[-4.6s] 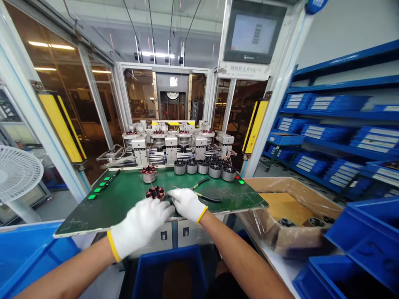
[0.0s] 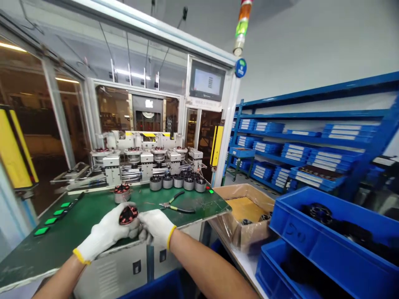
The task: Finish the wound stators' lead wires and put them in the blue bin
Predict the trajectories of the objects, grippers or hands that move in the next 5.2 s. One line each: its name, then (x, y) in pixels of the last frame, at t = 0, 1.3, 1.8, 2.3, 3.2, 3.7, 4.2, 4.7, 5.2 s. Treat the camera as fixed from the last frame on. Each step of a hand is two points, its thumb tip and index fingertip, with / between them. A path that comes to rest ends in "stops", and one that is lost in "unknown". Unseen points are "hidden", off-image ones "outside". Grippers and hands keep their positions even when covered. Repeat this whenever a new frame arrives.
left hand: (134, 222)/(133, 206) (130, 227)/(135, 207) (129, 228)/(135, 207) (120, 234)/(135, 205) (134, 224)/(133, 205) unknown

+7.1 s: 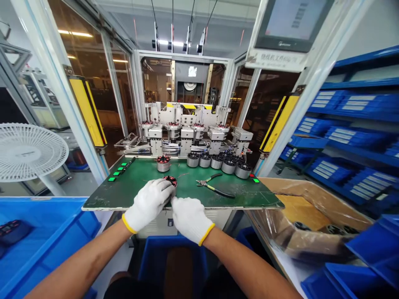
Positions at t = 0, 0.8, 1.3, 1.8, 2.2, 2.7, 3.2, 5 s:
left hand: (169, 195)/(173, 191) (174, 188)/(176, 186) (173, 191)/(172, 181) unknown
right hand: (177, 209)/(177, 206) (178, 197)/(180, 195) (182, 196)/(181, 197) (166, 201)/(163, 185) (179, 192)/(178, 186) (179, 187)/(176, 198) (180, 188)/(176, 202) (196, 193)/(188, 187)

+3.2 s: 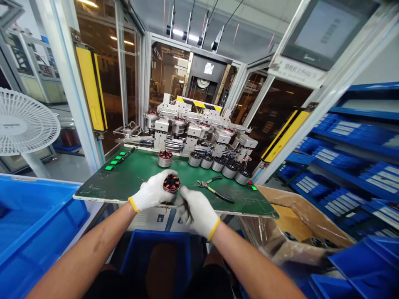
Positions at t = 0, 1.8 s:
left hand: (172, 195)/(174, 176) (176, 190)/(164, 173)
right hand: (184, 187)/(177, 201) (202, 195)/(194, 188)

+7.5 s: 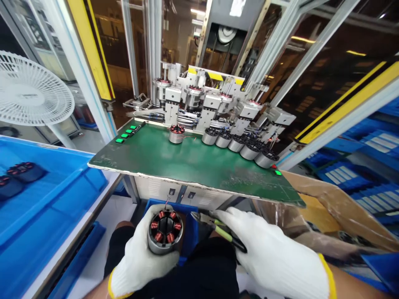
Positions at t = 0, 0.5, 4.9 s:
copper-wound stator: (166, 232) (173, 242) hidden
green-handled cutting pliers: (218, 228) (205, 224) (234, 168)
left hand: (167, 249)/(166, 211) (175, 258)/(171, 217) (182, 140)/(179, 134)
right hand: (245, 246)/(217, 214) (234, 245)/(206, 210) (233, 172)/(236, 162)

